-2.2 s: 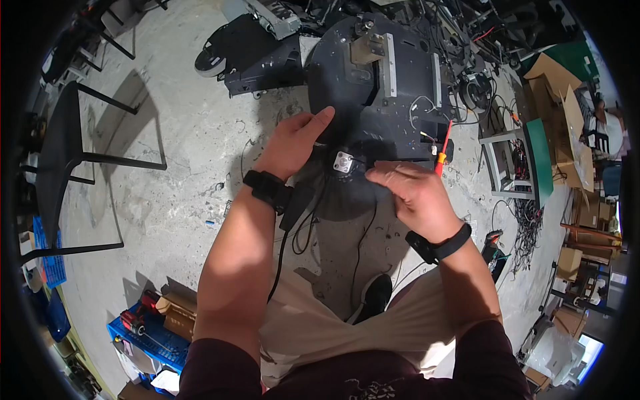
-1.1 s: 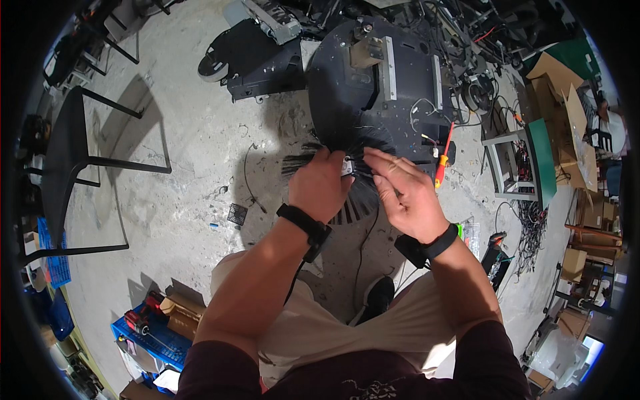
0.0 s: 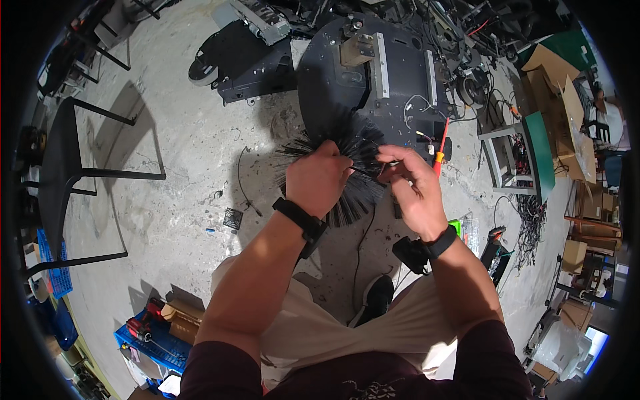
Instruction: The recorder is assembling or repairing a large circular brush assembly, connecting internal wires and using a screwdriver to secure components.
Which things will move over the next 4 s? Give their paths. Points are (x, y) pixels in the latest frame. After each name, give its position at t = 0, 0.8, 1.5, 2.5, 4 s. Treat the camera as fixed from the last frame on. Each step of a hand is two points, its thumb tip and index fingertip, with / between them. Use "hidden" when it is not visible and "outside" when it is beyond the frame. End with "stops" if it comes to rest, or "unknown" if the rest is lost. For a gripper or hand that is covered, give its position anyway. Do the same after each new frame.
right hand: (388, 176)/(383, 165) (385, 187)/(372, 179) (388, 180)/(371, 172) (379, 172)/(375, 161) (370, 175)/(367, 159)

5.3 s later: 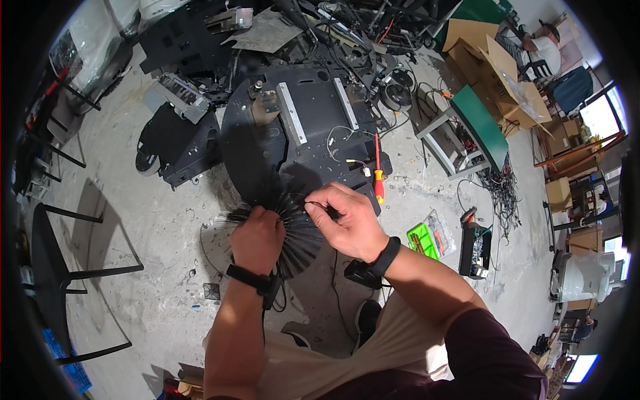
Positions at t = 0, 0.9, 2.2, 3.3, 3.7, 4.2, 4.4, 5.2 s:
thin metal hex key: (322, 207) (312, 211) (296, 222) (295, 223) (287, 222) (294, 221) (290, 222) (295, 223)
right hand: (311, 209)/(310, 203) (304, 215)/(301, 207) (298, 227)/(306, 219) (307, 228)/(307, 217) (306, 233)/(305, 225) (306, 236)/(308, 225) (311, 240)/(306, 232) (297, 235)/(306, 222)

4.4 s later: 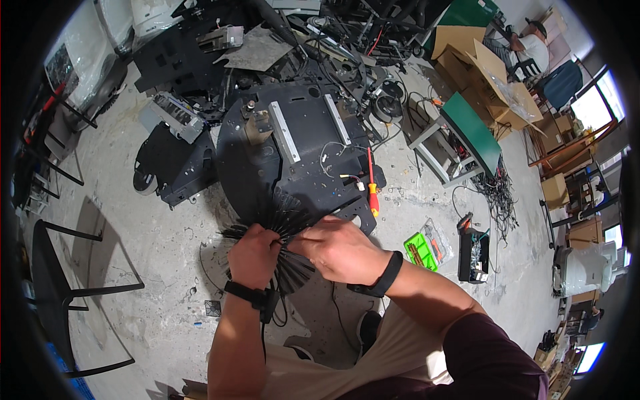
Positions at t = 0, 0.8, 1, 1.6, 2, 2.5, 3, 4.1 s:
right hand: (309, 256)/(303, 248) (295, 251)/(303, 239) (297, 249)/(300, 239) (304, 256)/(299, 244) (309, 251)/(295, 246) (298, 250)/(294, 228) (306, 243)/(297, 231) (310, 245)/(295, 240)

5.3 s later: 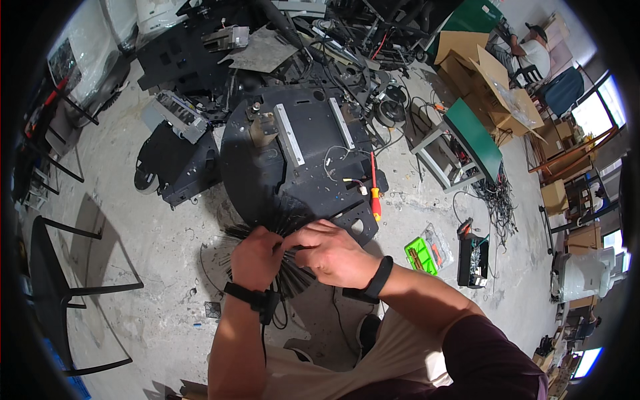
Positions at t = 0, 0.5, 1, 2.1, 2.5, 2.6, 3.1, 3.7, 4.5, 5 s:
right hand: (311, 261)/(299, 260) (311, 259)/(302, 250) (308, 243)/(304, 228) (312, 255)/(298, 250) (304, 246)/(304, 227) (301, 245)/(306, 228) (304, 269)/(285, 262) (289, 266)/(309, 259) (293, 248)/(313, 237) (296, 245)/(312, 243)

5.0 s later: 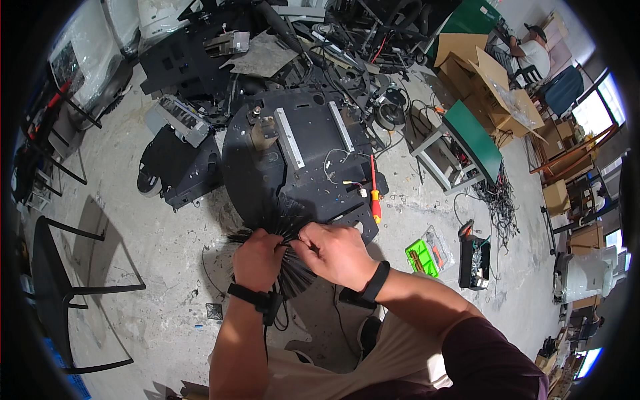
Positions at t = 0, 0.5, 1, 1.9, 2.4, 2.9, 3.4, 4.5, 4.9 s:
left hand: (281, 247)/(279, 243) (281, 247)/(280, 244) (282, 247)/(281, 244) (284, 256)/(283, 247) (284, 249)/(286, 241) (275, 253)/(274, 242) (271, 252)/(276, 243) (260, 240)/(255, 235) (257, 242)/(245, 216)
right hand: (297, 246)/(312, 244) (300, 248)/(300, 241) (300, 249)/(306, 244) (297, 254)/(300, 249) (304, 260)/(282, 244) (307, 253)/(287, 239) (312, 266)/(290, 259) (315, 262)/(291, 256) (308, 266)/(284, 260)

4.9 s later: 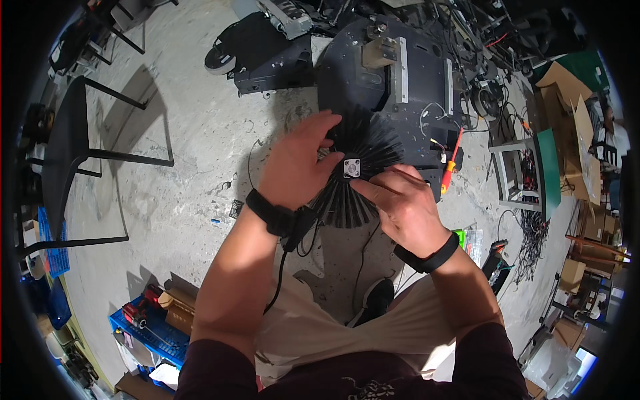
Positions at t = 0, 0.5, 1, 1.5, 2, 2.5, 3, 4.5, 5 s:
thin metal hex key: hidden hidden hidden (397, 172) (385, 191) (388, 196) (379, 188) (354, 201) (361, 181)
left hand: (337, 154)/(337, 121) (342, 180)/(347, 155) (338, 178)/(345, 153) (338, 176)/(343, 154) (333, 168)/(334, 140) (358, 167)/(362, 150) (382, 193)/(382, 200) (341, 185)/(347, 159) (344, 183)/(351, 154)
right hand: (382, 201)/(362, 185) (377, 193)/(372, 172) (401, 206)/(383, 198) (414, 176)/(402, 180) (405, 171)/(397, 165) (389, 166)/(382, 156) (393, 163)/(385, 155) (356, 179)/(357, 188) (363, 171)/(360, 181)

